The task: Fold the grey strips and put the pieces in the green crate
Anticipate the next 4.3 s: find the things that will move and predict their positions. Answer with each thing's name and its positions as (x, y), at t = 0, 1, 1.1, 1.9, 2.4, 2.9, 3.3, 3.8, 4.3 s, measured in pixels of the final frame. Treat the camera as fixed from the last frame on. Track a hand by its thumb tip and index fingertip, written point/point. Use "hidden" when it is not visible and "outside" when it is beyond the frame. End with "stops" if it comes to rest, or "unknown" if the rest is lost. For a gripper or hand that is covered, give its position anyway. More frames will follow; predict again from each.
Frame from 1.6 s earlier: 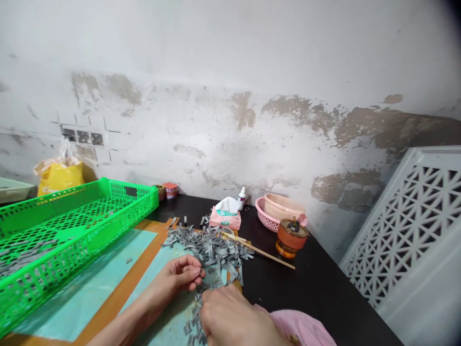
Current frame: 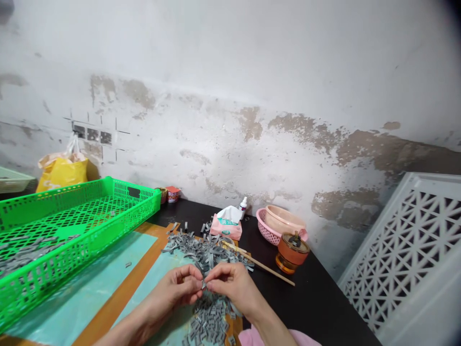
left hand: (207, 281)/(202, 281) (210, 282)/(206, 284) (210, 284)/(206, 285) (210, 281)/(206, 286) (207, 285)/(206, 281) (208, 291)/(206, 290) (209, 292)/(206, 292) stops
right hand: (207, 287)/(204, 283) (209, 285)/(215, 277) (208, 285)/(215, 277) (206, 290)/(212, 275) (206, 292)/(210, 281) (210, 292)/(207, 290) (209, 291)/(211, 291) stops

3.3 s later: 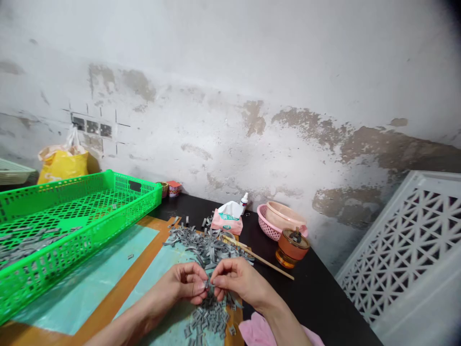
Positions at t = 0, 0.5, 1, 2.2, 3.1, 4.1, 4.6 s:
grey strip: (209, 284) (208, 283) (209, 285) (208, 267) (207, 288) (207, 273) (208, 274)
left hand: (210, 284)/(207, 284) (212, 284)/(207, 283) (212, 286)/(207, 285) (207, 272)/(206, 262) (212, 292)/(210, 299) (211, 272)/(206, 280) (206, 275)/(211, 277)
right hand: (210, 284)/(212, 284) (209, 280)/(212, 280) (209, 282)/(212, 283) (215, 266)/(217, 258) (206, 289)/(208, 285) (202, 281)/(209, 270) (206, 279)/(213, 266)

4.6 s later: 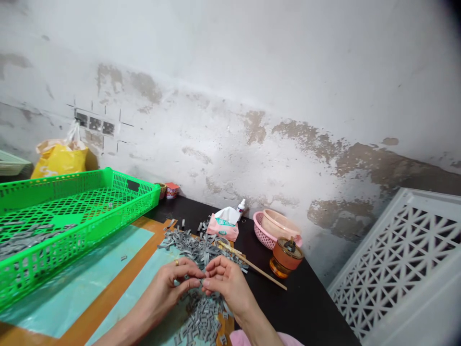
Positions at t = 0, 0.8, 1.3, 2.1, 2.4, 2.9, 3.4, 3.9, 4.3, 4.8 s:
grey strip: (202, 280) (198, 282) (201, 280) (199, 283) (198, 286) (195, 287) (196, 279) stops
left hand: (200, 281)/(205, 283) (204, 284)/(205, 284) (199, 279)/(195, 283) (197, 282)/(198, 288) (195, 286)/(196, 294) (195, 287)/(194, 296) (195, 279)/(191, 288) (202, 279)/(194, 285) stops
right hand: (201, 285)/(208, 272) (200, 287)/(209, 274) (203, 283)/(215, 272) (200, 287)/(213, 276) (197, 289)/(209, 278) (196, 291)/(204, 279) (202, 284)/(198, 285) (201, 284)/(197, 288) (193, 282)/(189, 280) (195, 281)/(191, 282)

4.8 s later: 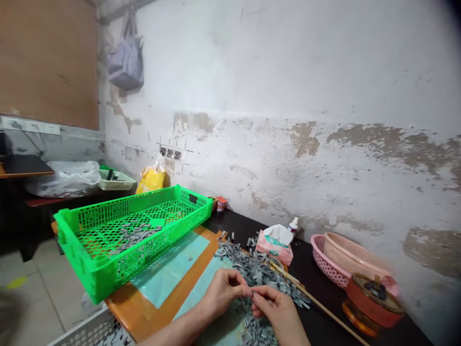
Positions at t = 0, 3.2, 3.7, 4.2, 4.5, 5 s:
grey strip: hidden hidden hidden hidden (280, 324) (276, 307)

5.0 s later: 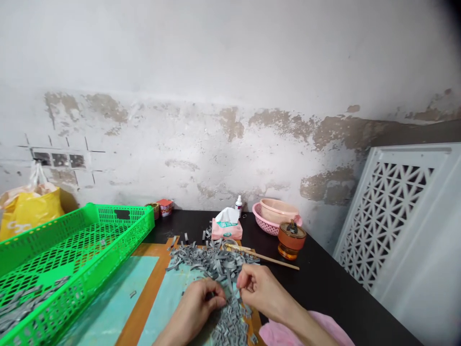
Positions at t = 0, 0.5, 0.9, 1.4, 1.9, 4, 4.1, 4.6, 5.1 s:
grey strip: (238, 293) (230, 281) (227, 284) (228, 284) (226, 284) (231, 292) (231, 291) (231, 295) (234, 301)
left hand: (223, 300)/(227, 306) (225, 282)/(219, 287) (227, 289)/(217, 290) (228, 289)/(228, 283) (224, 279)/(223, 280) (232, 290)/(233, 292) (231, 289)/(231, 290) (232, 292)/(229, 295) (237, 296)/(234, 302)
right hand: (247, 295)/(242, 293) (227, 284)/(235, 279) (228, 284)/(229, 291) (227, 283)/(231, 291) (228, 285)/(229, 289) (228, 293)/(232, 288) (231, 293)/(232, 288) (235, 295)/(232, 298) (234, 302)/(237, 299)

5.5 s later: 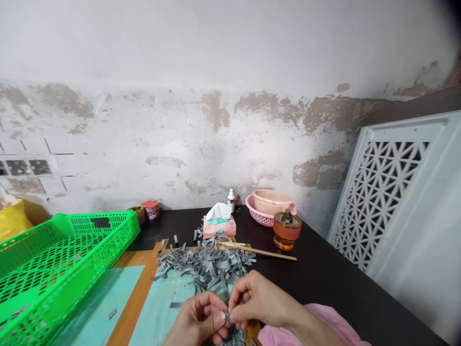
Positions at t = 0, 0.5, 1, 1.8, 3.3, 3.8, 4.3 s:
grey strip: (228, 318) (221, 314) (213, 292) (219, 293) (219, 303) stops
left hand: (231, 313)/(227, 319) (226, 306)/(221, 314) (212, 297)/(213, 278) (221, 297)/(220, 295) (225, 303)/(225, 301) (225, 306)/(225, 306) (222, 303)/(218, 310)
right hand: (228, 322)/(230, 317) (220, 318)/(220, 317) (221, 299)/(226, 299) (221, 296)/(216, 279) (223, 307)/(227, 288) (220, 313)/(229, 293) (221, 308)/(231, 291)

